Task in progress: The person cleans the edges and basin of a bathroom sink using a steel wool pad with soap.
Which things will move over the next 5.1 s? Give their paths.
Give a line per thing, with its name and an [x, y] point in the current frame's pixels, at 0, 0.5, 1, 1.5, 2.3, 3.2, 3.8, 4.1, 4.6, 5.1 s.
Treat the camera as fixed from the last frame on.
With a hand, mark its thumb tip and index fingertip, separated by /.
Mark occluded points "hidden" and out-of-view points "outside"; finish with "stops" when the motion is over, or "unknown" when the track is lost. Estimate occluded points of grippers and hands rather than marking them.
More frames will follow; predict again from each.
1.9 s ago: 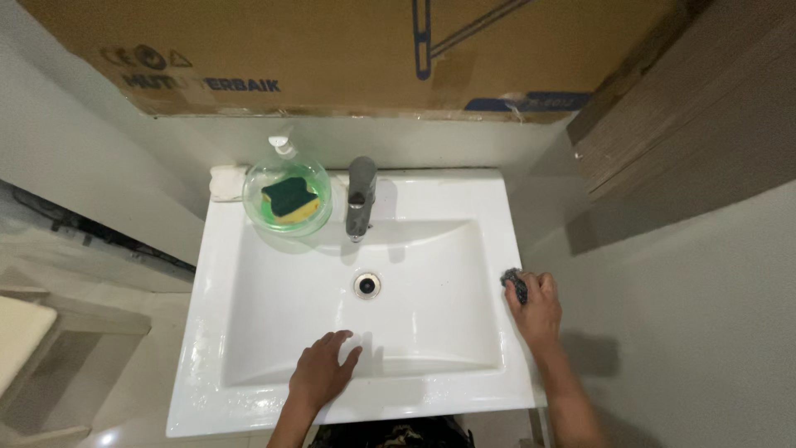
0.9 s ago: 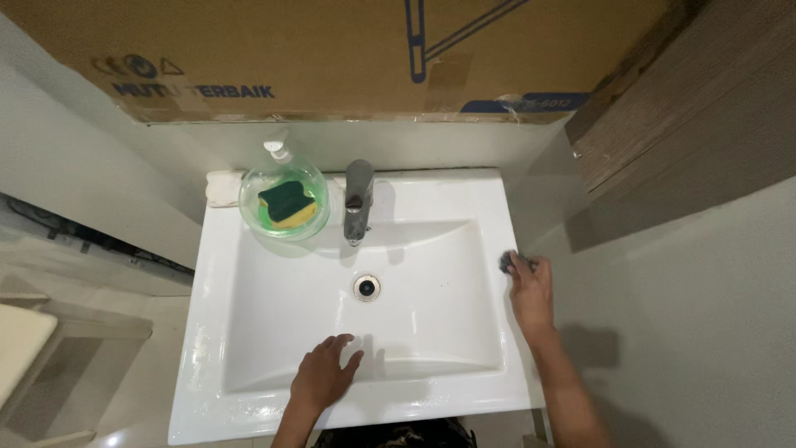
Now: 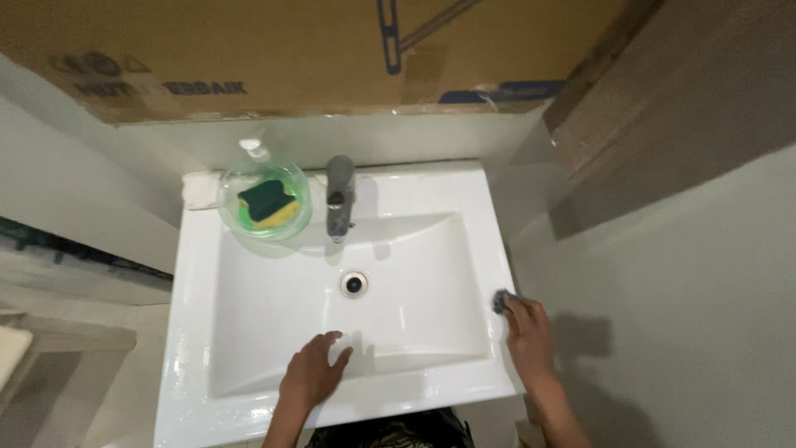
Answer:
grey steel wool pad: [502, 302] [500, 311] [510, 368] [502, 360] [495, 354] [498, 347] [486, 339] [465, 341] stops
right hand: [505, 310]/[505, 295] [504, 326]/[499, 309] [513, 383]/[509, 364] [503, 375]/[501, 356] [495, 369]/[496, 352] [495, 357]/[492, 341] [485, 348]/[488, 344] [474, 342]/[461, 341] [468, 339]/[459, 333] [472, 344]/[473, 345]

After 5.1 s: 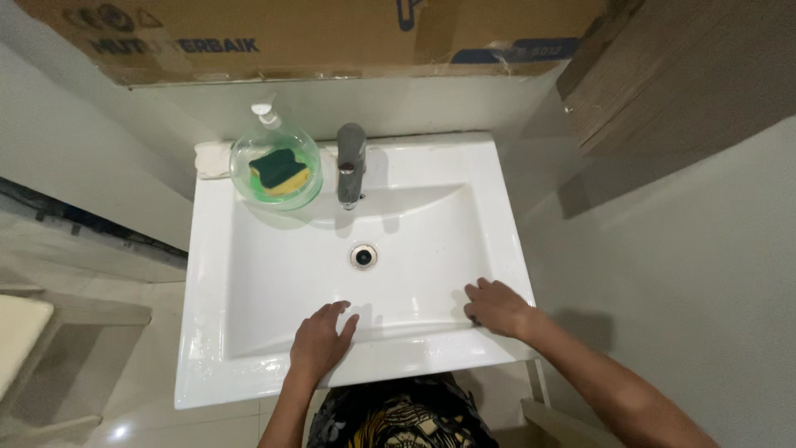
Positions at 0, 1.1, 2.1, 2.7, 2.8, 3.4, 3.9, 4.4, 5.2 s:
grey steel wool pad: [475, 316] [511, 328] [529, 332] [520, 313] [503, 324] [524, 322] [515, 283] [504, 256] [509, 257]
left hand: [354, 317]/[345, 305] [356, 319]/[347, 308] [355, 323]/[345, 312] [386, 319]/[374, 310] [399, 322]/[387, 313] stops
right hand: [478, 317]/[480, 319] [508, 339]/[517, 324] [519, 338]/[531, 328] [516, 321]/[528, 316] [501, 327]/[511, 318] [516, 326]/[526, 317] [512, 290]/[521, 276] [501, 264]/[509, 251] [504, 264]/[513, 254]

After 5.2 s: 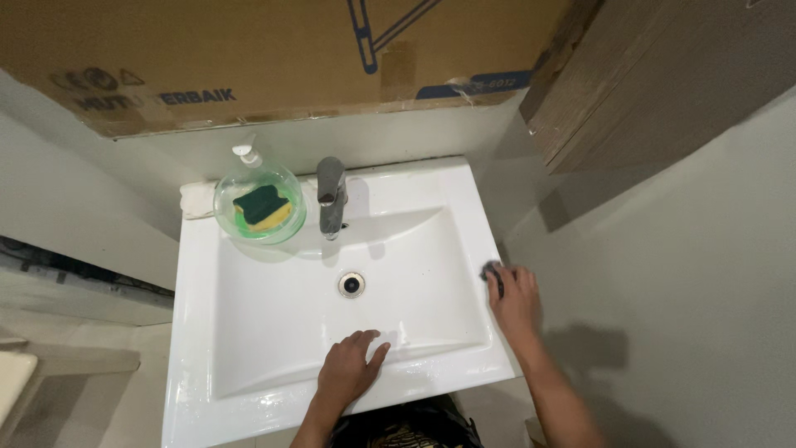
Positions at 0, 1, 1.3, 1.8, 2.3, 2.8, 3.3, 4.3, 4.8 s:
grey steel wool pad: [493, 273] [484, 246] [463, 240] [475, 222] [480, 221] [471, 214] [459, 199] [432, 159] [412, 160]
left hand: [386, 347]/[375, 336] [384, 345]/[375, 334] [384, 346]/[375, 336] [385, 348]/[375, 337] [384, 344]/[374, 334] [383, 343]/[374, 334] [345, 325]/[338, 307] [313, 327]/[310, 305] [315, 324]/[310, 305]
right hand: [488, 280]/[496, 270] [480, 251]/[487, 240] [462, 244]/[468, 232] [473, 225]/[480, 215] [477, 226]/[489, 215] [477, 219]/[478, 212] [459, 204]/[460, 196] [432, 170]/[436, 160] [410, 169]/[415, 164]

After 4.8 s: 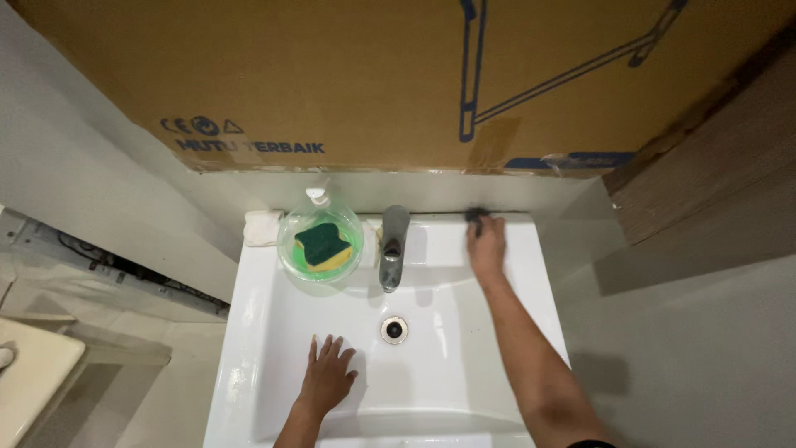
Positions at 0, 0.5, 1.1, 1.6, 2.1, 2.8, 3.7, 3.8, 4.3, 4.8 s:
grey steel wool pad: [476, 218] [466, 221] [415, 230] [416, 244] [412, 253] [418, 256] [428, 259] [469, 256] [482, 322] [441, 363]
left hand: [354, 375]/[351, 352] [353, 378]/[350, 355] [354, 379]/[352, 356] [353, 379]/[352, 357] [355, 378]/[353, 356] [354, 378]/[353, 356] [353, 378]/[352, 356] [353, 376]/[353, 353] [458, 379]/[461, 344] [438, 384]/[434, 353]
right hand: [472, 227]/[478, 221] [463, 231]/[473, 220] [418, 228]/[415, 230] [415, 254]/[416, 242] [408, 262]/[409, 248] [420, 270]/[415, 250] [428, 270]/[427, 256] [467, 267]/[468, 257] [493, 330]/[494, 314] [462, 357]/[457, 339]

